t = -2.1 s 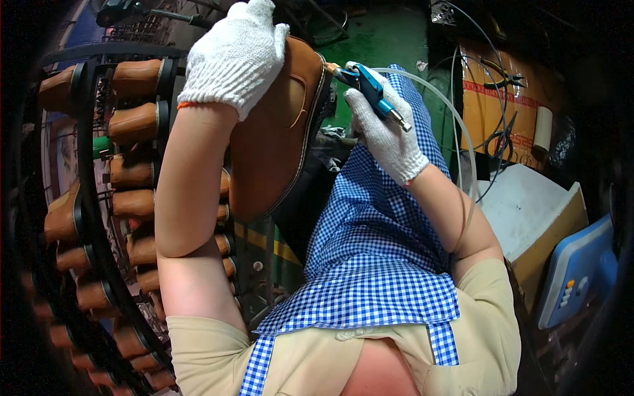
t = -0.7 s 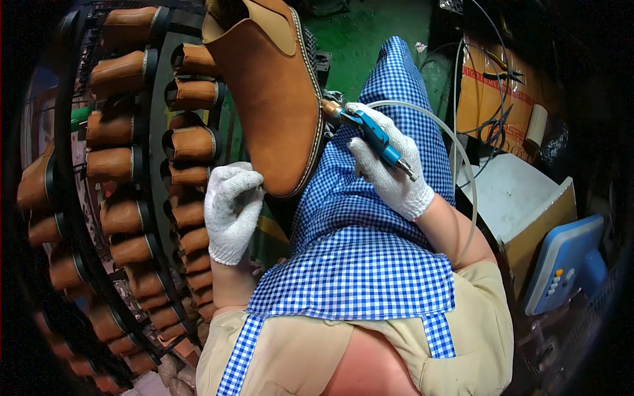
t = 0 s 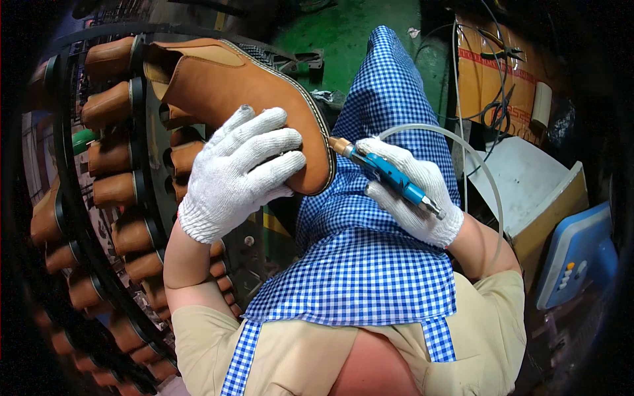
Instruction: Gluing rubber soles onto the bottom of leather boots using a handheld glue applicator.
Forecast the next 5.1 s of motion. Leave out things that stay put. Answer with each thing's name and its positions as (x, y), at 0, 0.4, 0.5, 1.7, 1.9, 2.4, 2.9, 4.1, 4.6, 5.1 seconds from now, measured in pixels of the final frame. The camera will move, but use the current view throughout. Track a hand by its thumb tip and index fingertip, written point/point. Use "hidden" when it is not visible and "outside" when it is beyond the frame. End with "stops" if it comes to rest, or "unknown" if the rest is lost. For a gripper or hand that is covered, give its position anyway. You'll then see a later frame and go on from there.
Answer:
tan leather Chelsea boot: (243, 104) (248, 95) (251, 89) (239, 116) (231, 117) (230, 126) (231, 132) (223, 115) (183, 153) (36, 143)
blue glue applicator with hose: (386, 173) (406, 181) (413, 180) (343, 56) (327, 67) (312, 106) (309, 138) (345, 106) (336, 92) (335, 86)
black textured oval swivel platform: (263, 54) hidden hidden (297, 90) (280, 130) (289, 122) (284, 112) (283, 87) stops
left hand: (280, 188)/(297, 159) (297, 176)/(310, 133) (300, 169)/(314, 121) (294, 21)/(261, 13) (274, 23)/(242, 15) (265, 26)/(233, 29) (260, 26)/(225, 37) (173, 174)/(165, 161) (216, 238)/(179, 238) unknown
right hand: (364, 193)/(361, 146) (382, 202)/(382, 152) (385, 200)/(388, 149) (319, 67)/(325, 38) (306, 76)/(310, 44) (297, 118)/(297, 82) (292, 147)/(289, 111) (330, 116)/(337, 71) (321, 103)/(326, 61) (322, 96)/(324, 56)

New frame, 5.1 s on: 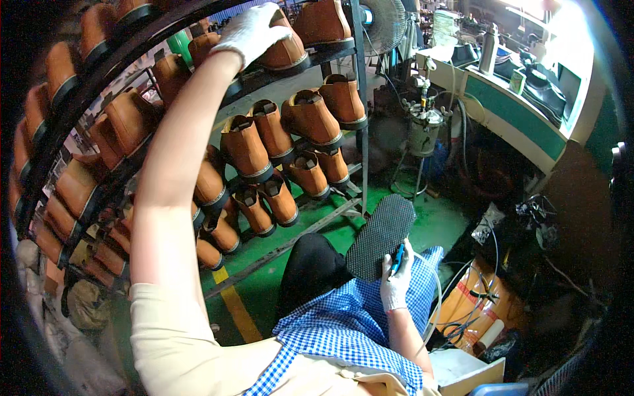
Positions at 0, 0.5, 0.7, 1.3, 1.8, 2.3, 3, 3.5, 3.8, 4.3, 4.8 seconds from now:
tan leather Chelsea boot: (204, 49) (222, 66) (225, 66) (236, 65) (262, 148) (377, 218) (357, 227) (356, 227) (365, 233) (403, 254) (426, 242)
blue glue applicator with hose: (397, 259) (399, 260) (400, 259) (400, 258) (400, 261) (415, 280) (401, 280) (396, 296) (398, 311) (418, 313) (436, 278)
black textured oval swivel platform: (380, 236) (380, 236) (380, 236) (380, 236) (380, 236) (380, 236) (380, 236) (390, 240) (390, 247) (400, 238) hidden
left hand: (286, 32)/(275, 17) (225, 47)/(211, 21) (233, 41)/(224, 30) (235, 25)/(231, 28) (238, 180)/(223, 175) (364, 263)/(363, 257) (326, 267)/(345, 258) (325, 268)/(348, 258) (346, 267)/(376, 260) (401, 251)/(416, 245) (438, 219)/(435, 207)
right hand: (386, 258)/(407, 241) (388, 260)/(408, 242) (389, 258)/(409, 241) (389, 257)/(408, 240) (388, 260)/(409, 245) (402, 281)/(424, 257) (390, 280)/(396, 260) (384, 297)/(388, 277) (385, 314)/(391, 292) (405, 314)/(417, 293) (426, 273)/(434, 259)

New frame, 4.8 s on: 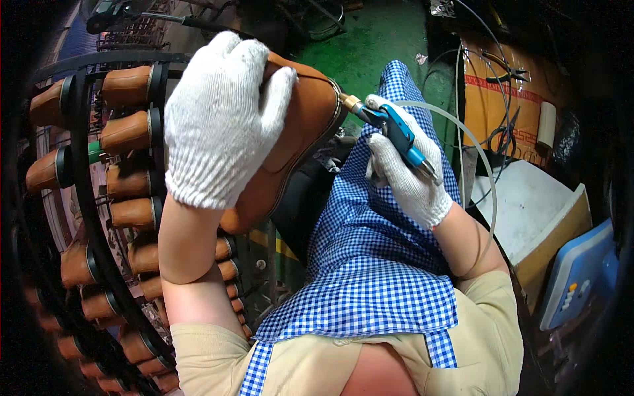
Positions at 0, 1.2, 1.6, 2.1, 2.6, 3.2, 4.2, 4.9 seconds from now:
tan leather Chelsea boot: (292, 129) (274, 141) (268, 145) (262, 143) (261, 138) (266, 137) (270, 139) (236, 137)
blue glue applicator with hose: (394, 132) (349, 171) (351, 192) (383, 212) (416, 229) (441, 205) (429, 234) (412, 121)
black textured oval swivel platform: hidden (323, 98) (309, 109) (293, 105) (278, 99) (267, 103) (265, 101) (303, 100)
left hand: (286, 70)/(256, 67) (261, 229)/(244, 205) (268, 248)/(250, 222) (286, 228)/(312, 202) (307, 224)/(335, 166) (323, 215)/(333, 151) (316, 213)/(332, 156) (345, 92)/(306, 62)
right hand: (368, 142)/(370, 104) (330, 185)/(328, 148) (333, 207)/(329, 169) (363, 230)/(356, 190) (398, 248)/(392, 201) (415, 218)/(422, 169) (403, 254)/(404, 206) (385, 129)/(391, 93)

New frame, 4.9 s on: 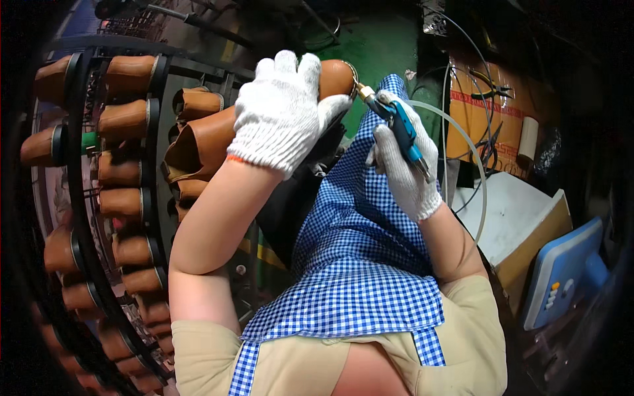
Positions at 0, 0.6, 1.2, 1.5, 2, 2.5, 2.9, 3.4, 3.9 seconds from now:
tan leather Chelsea boot: (230, 134) (297, 105) (255, 135) (242, 147) (241, 141) (254, 126) (180, 207) (67, 179) (59, 181)
blue glue applicator with hose: (398, 127) (347, 114) (320, 150) (310, 177) (342, 164) (360, 135) (358, 127) (349, 130) (364, 127)
black textured oval swivel platform: (293, 105) (317, 110) (298, 131) (288, 129) stops
left hand: (338, 98)/(305, 68) (309, 53)/(288, 43) (265, 57)/(239, 64) (228, 70)/(218, 69) (240, 60)/(219, 67) (242, 206)/(229, 192) (196, 285)/(184, 286) (46, 188)/(41, 195) (223, 168)/(200, 152)
right hand: (373, 133)/(381, 101) (322, 120)/(329, 92) (300, 159)/(300, 127) (296, 184)/(294, 149) (322, 168)/(330, 130) (342, 148)/(356, 141) (340, 142)/(348, 131) (336, 145)/(347, 134) (353, 139)/(361, 120)

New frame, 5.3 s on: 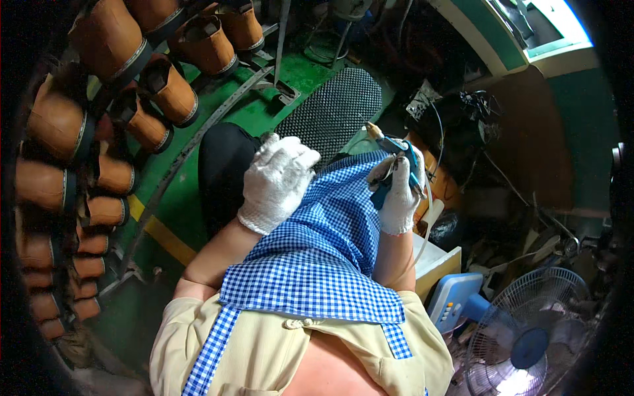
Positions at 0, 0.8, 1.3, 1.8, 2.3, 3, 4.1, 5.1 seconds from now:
blue glue applicator with hose: (398, 153) (349, 47) (361, 41) (359, 38) (357, 38) (369, 45) (364, 43) (362, 42)
black textured oval swivel platform: (327, 117) (340, 130) (343, 127) (342, 126) (341, 124) (340, 116) stops
left hand: (307, 171)/(315, 152) (335, 197)/(348, 184) (332, 198)/(344, 186) (332, 195)/(342, 185) (330, 194)/(342, 183) (329, 165)/(347, 150) (323, 165)/(345, 150) (321, 172)/(346, 152)
right hand: (402, 157)/(393, 145) (329, 44)/(336, 46) (340, 38)/(346, 40) (336, 35)/(343, 47) (335, 37)/(340, 45) (348, 36)/(348, 47) (342, 35)/(340, 47) (340, 34)/(342, 48)

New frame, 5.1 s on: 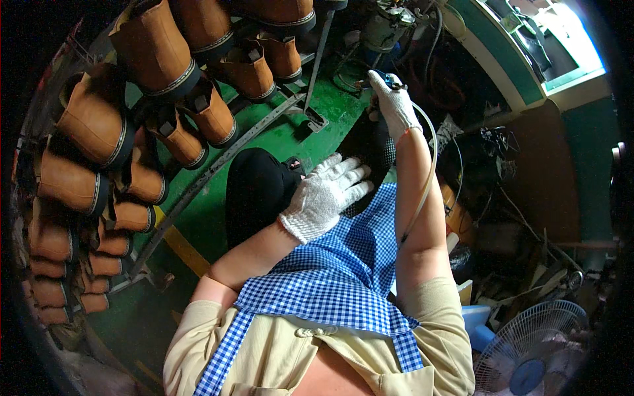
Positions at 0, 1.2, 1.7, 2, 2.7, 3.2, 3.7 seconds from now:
blue glue applicator with hose: (389, 81) (385, 76) (378, 62) stops
left hand: (344, 202)/(368, 185) (366, 201)/(380, 184) (362, 202)/(377, 184) (367, 206)/(380, 187) stops
right hand: (369, 72)/(371, 86) (364, 72)/(368, 84) (356, 62)/(364, 69) (358, 55)/(363, 64) stops

